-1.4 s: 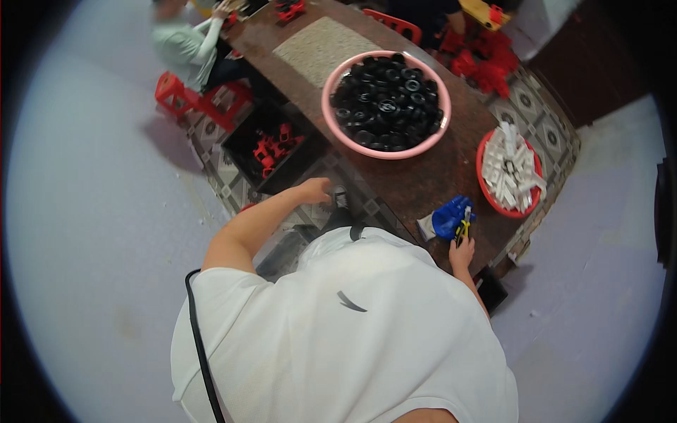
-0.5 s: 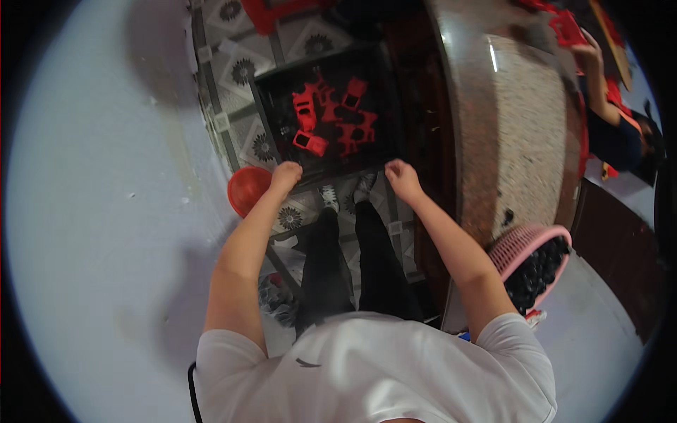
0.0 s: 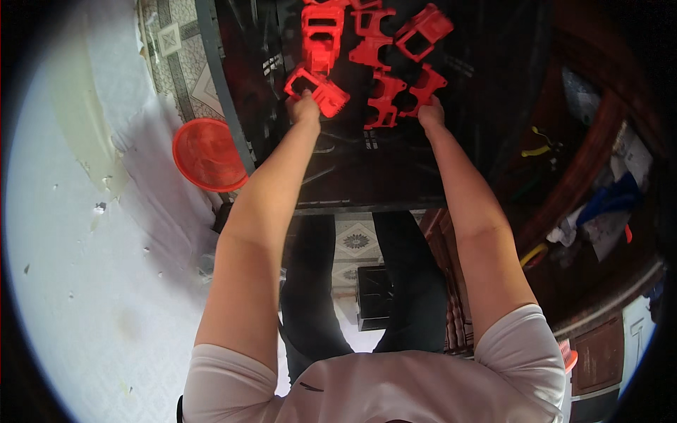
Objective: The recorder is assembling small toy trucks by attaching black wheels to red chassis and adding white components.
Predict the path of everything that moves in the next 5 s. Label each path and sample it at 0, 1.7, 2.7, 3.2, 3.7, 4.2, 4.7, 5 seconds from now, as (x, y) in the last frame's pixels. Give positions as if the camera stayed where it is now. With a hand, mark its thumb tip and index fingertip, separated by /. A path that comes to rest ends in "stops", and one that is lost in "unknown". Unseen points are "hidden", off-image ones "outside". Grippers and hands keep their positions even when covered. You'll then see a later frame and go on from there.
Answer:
red toy truck chassis: (425, 89) (400, 85) (465, 121) hidden (530, 387) (507, 375) (534, 373) (532, 373)
red toy truck chassis: hidden (310, 103) (304, 133) hidden (573, 399) (552, 377) (572, 343) (564, 339)
red toy truck chassis: hidden hidden hidden hidden (556, 379) (533, 352) (551, 322) (543, 320)
red toy truck chassis: hidden hidden (305, 55) hidden (587, 393) (588, 371) (586, 347) (584, 333)
red toy truck chassis: hidden (412, 112) (505, 190) hidden (532, 405) (518, 383) (538, 386) (532, 395)
left hand: (303, 92)/(299, 97) (309, 102)/(314, 102) (296, 140)/(303, 116) unknown
right hand: (420, 98)/(427, 92) (370, 88)/(373, 87) (420, 148)/(415, 134) unknown

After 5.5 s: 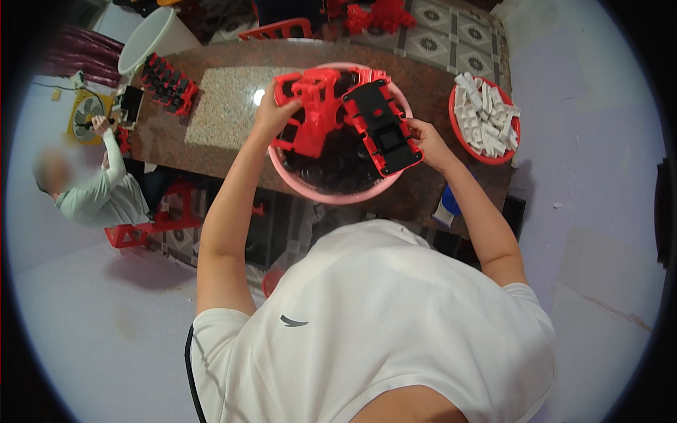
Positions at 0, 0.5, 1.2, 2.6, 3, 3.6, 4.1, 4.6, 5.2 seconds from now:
red toy truck chassis: (382, 128) (363, 196) (353, 205) (365, 206) (366, 206) (362, 203) (359, 205) (340, 200) (338, 199)
black toy wheel: hidden hidden hidden (350, 183) (346, 188) (338, 185) (336, 185) hidden hidden
black toy wheel: hidden hidden hidden (350, 205) (350, 204) (348, 200) (332, 196) (318, 192) (320, 188)
black toy wheel: hidden hidden hidden hidden hidden hidden hidden (350, 151) (348, 175)
left hand: (302, 98)/(288, 83) (342, 221)/(340, 165) (324, 182)/(323, 183) (350, 213)/(335, 171) (351, 211)/(338, 173) (349, 208)/(334, 175) (345, 199)/(328, 178) (315, 189)/(309, 184) (316, 184)/(312, 188)
right hand: (401, 135)/(395, 118) (373, 188)/(365, 189) (370, 148)/(370, 137) (347, 171)/(344, 178) (346, 172)/(349, 179) (346, 181)/(342, 178) (343, 200)/(337, 178) (343, 149)/(344, 146) (352, 185)/(354, 173)

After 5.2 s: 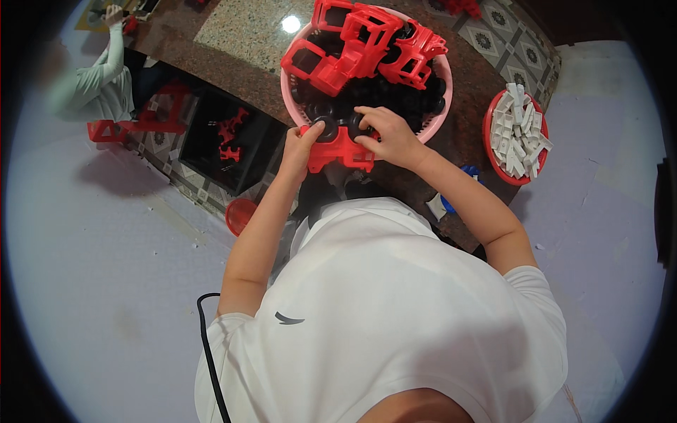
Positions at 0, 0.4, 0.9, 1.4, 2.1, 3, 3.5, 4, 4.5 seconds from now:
red toy truck chassis: (340, 148) (337, 144) (340, 152) (346, 156) (347, 157) (382, 140) (414, 133) (455, 148) (462, 158)
red toy truck chassis: (366, 36) (366, 36) (366, 36) (366, 36) (366, 36) (366, 36) (366, 36) (363, 36) (363, 126)
black toy wheel: (324, 129) (320, 125) (318, 137) (319, 143) (321, 142) hidden hidden hidden hidden
black toy wheel: (362, 127) (357, 125) (359, 147) (357, 164) (358, 163) hidden hidden hidden hidden
black toy wheel: hidden hidden (390, 106) (374, 138) (376, 140) hidden hidden hidden hidden
left hand: (321, 123)/(314, 127) (316, 122)/(315, 124) (316, 135)/(316, 114) (316, 141)/(332, 113) (321, 141)/(332, 114) (377, 151)/(397, 112) (395, 130)/(406, 80) (367, 43)/(342, 12) (341, 142)/(340, 85)
right hand: (362, 139)/(369, 128) (357, 150)/(352, 115) (386, 107)/(386, 98) (372, 141)/(363, 138) (374, 141)/(365, 135) (381, 152)/(402, 111) (429, 170)/(446, 134) (449, 163)/(471, 134) (396, 112)/(399, 104)

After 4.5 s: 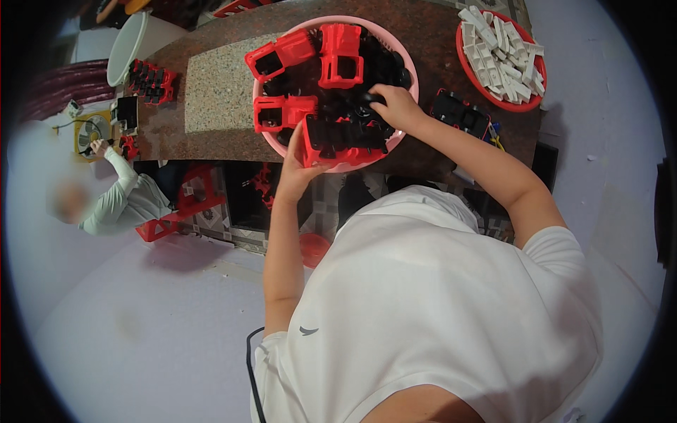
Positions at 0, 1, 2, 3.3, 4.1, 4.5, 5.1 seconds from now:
red toy truck chassis: (344, 142) (344, 173) (354, 159) (339, 165) (335, 155) (339, 154) (341, 150)
black toy wheel: (373, 102) (360, 125) (343, 137) (312, 156) (310, 155) (314, 153) hidden
black toy wheel: hidden hidden hidden hidden (360, 112) (352, 126) (343, 126)
left hand: (330, 166)/(304, 118) (334, 164)/(324, 132) (329, 147)/(322, 128) (312, 163)/(309, 138) (313, 170)/(301, 134) (316, 167)/(306, 131) (338, 162)/(333, 112)
right hand: (372, 108)/(370, 99) (356, 127)/(350, 125) (338, 139)/(341, 132) (367, 107)/(359, 99) (360, 115)/(350, 102) (358, 127)/(349, 121) (356, 141)/(339, 114)

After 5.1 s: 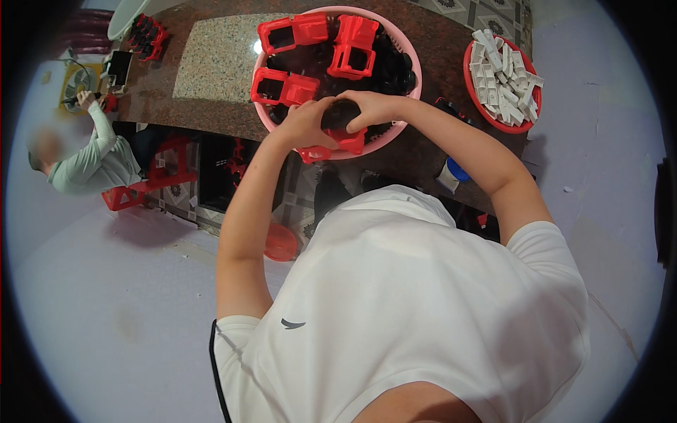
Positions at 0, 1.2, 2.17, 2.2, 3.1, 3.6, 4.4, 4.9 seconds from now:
red toy truck chassis: (333, 137) (330, 142) (343, 154) (346, 155) (432, 140) (424, 133) stops
red toy truck chassis: (285, 88) (285, 88) (285, 88) (285, 88) (289, 99) (303, 120) (345, 144) (306, 133)
black toy wheel: hidden (348, 121) (357, 136) (361, 135) hidden hidden hidden hidden
black toy wheel: hidden hidden hidden hidden hidden (352, 111) (328, 113) hidden
left hand: (330, 148)/(333, 98) (336, 141)/(341, 105) (351, 161)/(353, 117) (355, 161)/(358, 117) (273, 93)/(266, 81) (294, 114)/(269, 98) (331, 145)/(317, 104) (279, 120)/(277, 119)
right hand: (352, 130)/(338, 102) (356, 133)/(345, 108) (367, 161)/(355, 119) (372, 162)/(361, 119) (443, 166)/(457, 136) (363, 126)/(357, 119) (337, 110)/(332, 106) (365, 123)/(359, 117)

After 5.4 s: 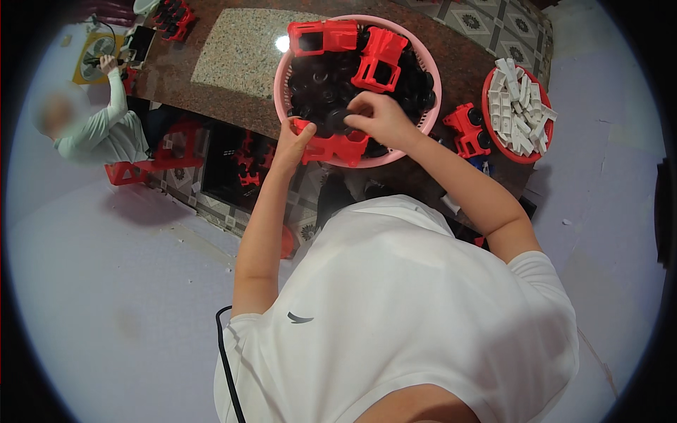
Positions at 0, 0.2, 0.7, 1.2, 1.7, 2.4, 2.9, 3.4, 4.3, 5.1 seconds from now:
red toy truck chassis: (329, 145) (333, 146) (341, 161) (311, 146) (320, 142) (321, 145) (299, 158) (337, 166) (337, 151) (349, 142)
black toy wheel: (340, 121) (328, 127) (330, 141) (289, 135) (301, 126) (306, 126) (275, 147) (314, 152) (319, 141) hidden
black toy wheel: hidden hidden hidden (362, 117) (367, 113) (340, 123) (313, 142) (352, 167) (357, 153) hidden
black toy wheel: hidden hidden hidden hidden hidden hidden (358, 122) (366, 140) (362, 131) hidden
left hand: (310, 122)/(298, 116) (314, 122)/(304, 114) (328, 154)/(318, 125) (286, 138)/(288, 127) (298, 127)/(300, 125) (300, 129)/(299, 126) (273, 150)/(275, 134) (311, 158)/(319, 125) (317, 151)/(318, 115) (353, 160)/(365, 117)
right hand: (348, 120)/(351, 112) (335, 125)/(339, 121) (335, 158)/(333, 121) (359, 124)/(360, 115) (370, 126)/(372, 116) (348, 134)/(345, 125) (351, 152)/(362, 131) (368, 126)/(356, 132) (362, 164)/(357, 124) (365, 161)/(372, 121)

